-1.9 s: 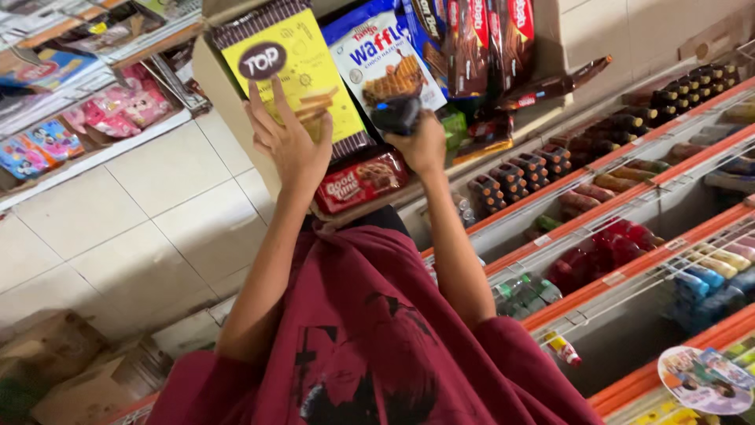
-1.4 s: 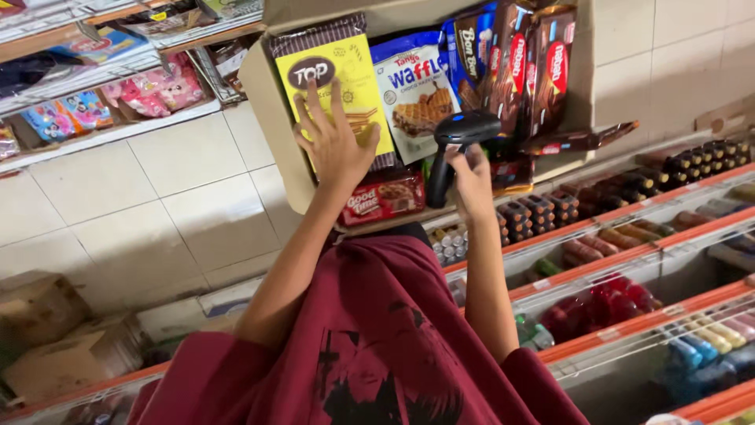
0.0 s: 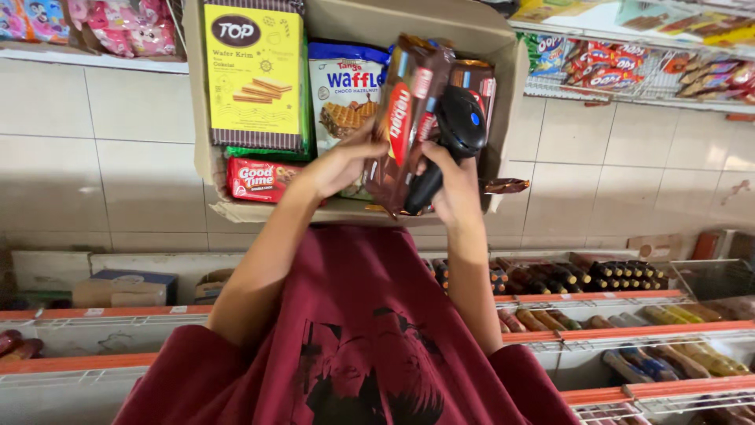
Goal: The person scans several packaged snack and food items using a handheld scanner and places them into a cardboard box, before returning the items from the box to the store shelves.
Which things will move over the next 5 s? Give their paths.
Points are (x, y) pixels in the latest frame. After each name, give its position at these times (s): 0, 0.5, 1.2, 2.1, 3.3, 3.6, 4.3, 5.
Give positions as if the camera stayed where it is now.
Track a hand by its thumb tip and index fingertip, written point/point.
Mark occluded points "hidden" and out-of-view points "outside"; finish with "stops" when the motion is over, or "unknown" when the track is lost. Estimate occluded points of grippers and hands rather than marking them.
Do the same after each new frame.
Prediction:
black handheld barcode scanner: (454, 136) (414, 133) (222, 133) (250, 82) outside outside outside hidden
brown Nabati wafer pack: (405, 124) (343, 101) (246, 80) (171, 95) (168, 120) (89, 136) outside outside
left hand: (386, 146)/(394, 109) (331, 107)/(358, 107) (229, 63)/(285, 80) (229, 112)/(170, 48) (124, 110)/(134, 119) (53, 114)/(61, 127) outside outside
right hand: (425, 144)/(428, 134) (420, 167)/(428, 135) (337, 177)/(349, 146) (323, 117)/(335, 95) (258, 128)/(266, 116) (194, 135)/(203, 113) (19, 48)/(28, 37) outside

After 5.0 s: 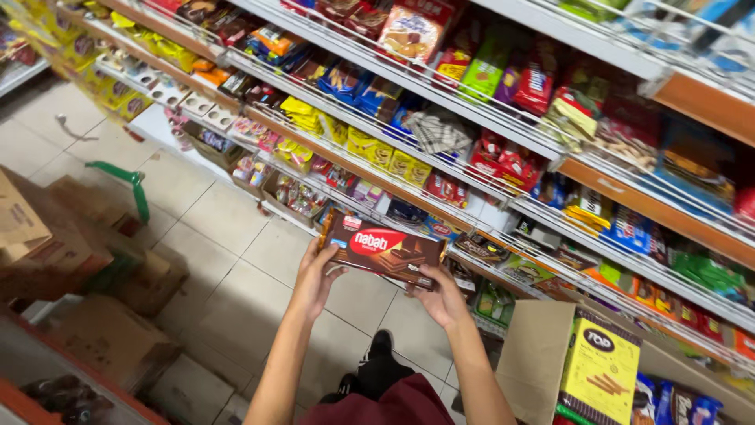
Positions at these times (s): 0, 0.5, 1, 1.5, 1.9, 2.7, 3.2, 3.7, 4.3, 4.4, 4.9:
brown Nabati wafer pack: (383, 250) (344, 258) (263, 206) (283, 137) (287, 133) (320, 138) hidden hidden hidden hidden hidden
left hand: (332, 247)/(334, 237) (330, 265)/(321, 255) (264, 214)/(257, 212) (266, 163)/(271, 157) (269, 145)/(279, 144) (314, 141)/(314, 141) (328, 192)/(329, 195) (422, 371)/(430, 383) outside outside outside
right hand: (424, 274)/(418, 261) (372, 280)/(367, 268) (288, 230)/(289, 223) (273, 158)/(280, 159) (279, 158)/(284, 160) (307, 167)/(311, 169) (330, 219)/(334, 220) (418, 371)/(441, 367) outside outside outside

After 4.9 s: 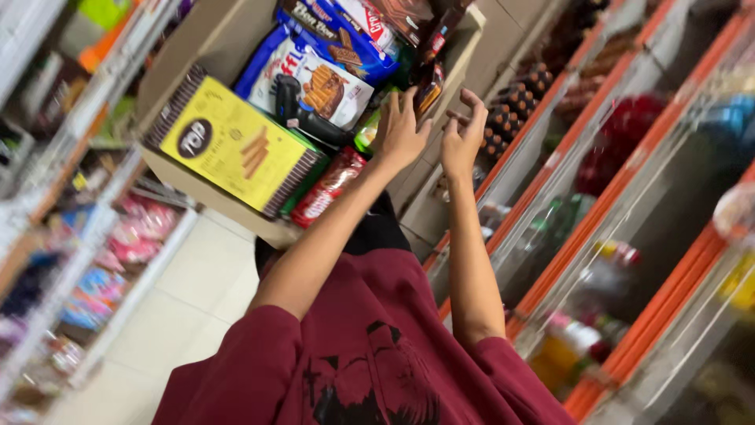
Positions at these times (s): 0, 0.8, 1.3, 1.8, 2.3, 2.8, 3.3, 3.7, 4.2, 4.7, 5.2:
black handheld barcode scanner: (301, 113) (332, 51) (347, 21) (422, 42) (388, 5) (299, 210) (239, 357) (163, 378) outside outside outside
brown Nabati wafer pack: (427, 92) (373, 27) (346, 45) (342, 44) (323, 71) (238, 287) outside outside outside outside outside
left hand: (427, 123)/(409, 88) (360, 23)/(328, 31) (346, 50)/(327, 47) (338, 47)/(321, 43) (310, 62)/(315, 58) (231, 310)/(223, 260) outside outside outside outside outside
right hand: (454, 119)/(465, 91) (396, 8)/(383, 9) (362, 44)/outside (470, 34)/(433, 29) (416, 39)/(406, 21) (302, 253)/(294, 232) (215, 392)/(216, 395) (158, 420)/(160, 412) outside outside outside

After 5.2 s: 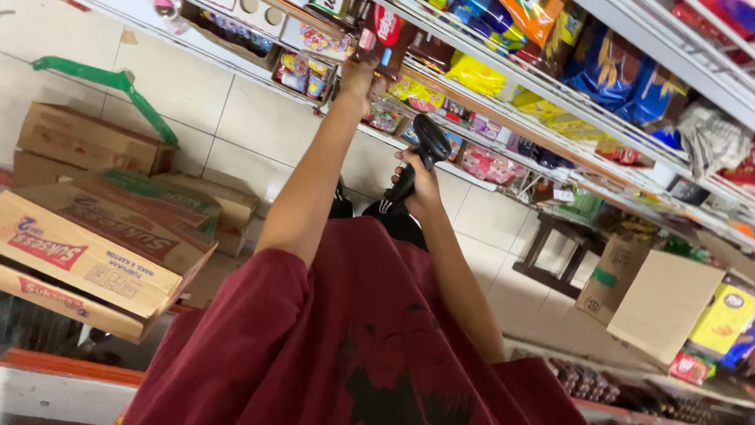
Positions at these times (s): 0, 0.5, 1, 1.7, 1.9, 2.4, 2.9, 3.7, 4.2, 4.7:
black handheld barcode scanner: (422, 151) (446, 172) (563, 281) outside outside outside outside outside outside (628, 370)
brown Nabati wafer pack: (385, 33) (371, 25) hidden hidden hidden hidden hidden hidden hidden hidden
brown Nabati wafer pack: hidden hidden hidden hidden hidden outside outside outside outside (597, 376)
left hand: (378, 57)/(377, 55) (371, 71)/(371, 67) (546, 247)/(546, 265) (697, 387)/(692, 385) (743, 398)/(738, 395) outside outside outside (744, 421)/outside (603, 414)/(580, 386)
right hand: (405, 152)/(408, 149) (435, 173)/(434, 169) (552, 277)/(549, 271) outside/(680, 420) outside/(706, 421) outside outside outside outside (604, 383)/(610, 371)

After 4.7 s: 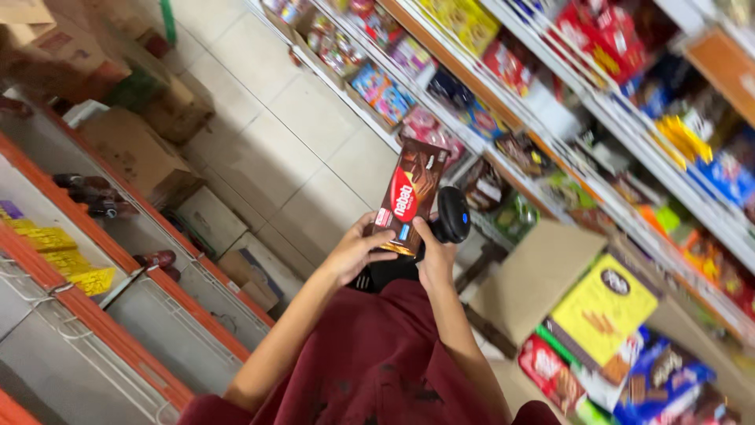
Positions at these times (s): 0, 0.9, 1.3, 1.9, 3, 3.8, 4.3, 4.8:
black handheld barcode scanner: (451, 217) (334, 56) outside outside outside (425, 286) outside outside
brown Nabati wafer pack: (409, 197) (289, 42) outside outside outside hidden hidden hidden
left hand: (393, 232)/(391, 215) (289, 73)/(287, 73) outside outside outside (432, 235)/(432, 257) (524, 347)/(525, 357) (623, 409)/(627, 410)
right hand: (418, 221)/(432, 216) (315, 68)/(320, 58) outside outside outside (419, 267)/(423, 264) outside outside

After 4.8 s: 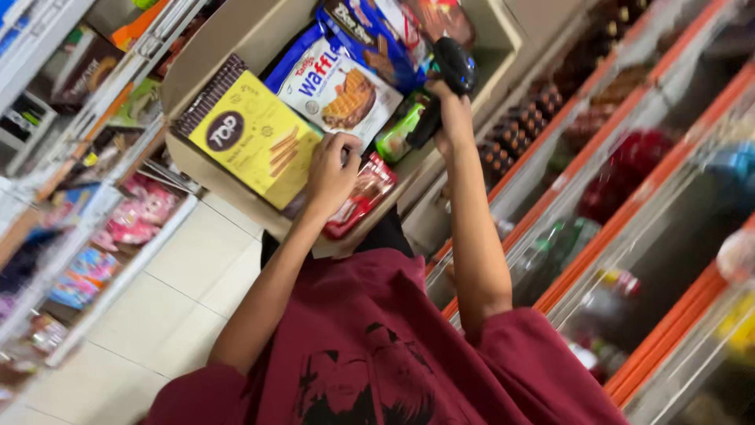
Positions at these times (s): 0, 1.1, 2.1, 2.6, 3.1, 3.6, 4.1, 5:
black handheld barcode scanner: (445, 80) outside (338, 158) (195, 335) (99, 384) (89, 383) (1, 413) outside
brown Nabati wafer pack: (439, 21) outside (250, 198) outside outside outside outside outside
left hand: (355, 149)/(356, 142) outside (262, 192)/(241, 188) (225, 399)/(193, 414) outside outside outside outside
right hand: (435, 81)/(435, 74) outside (331, 182)/(318, 173) (196, 339)/(198, 350) (126, 389)/(143, 388) (54, 383)/(79, 400) (4, 424)/(13, 421) outside

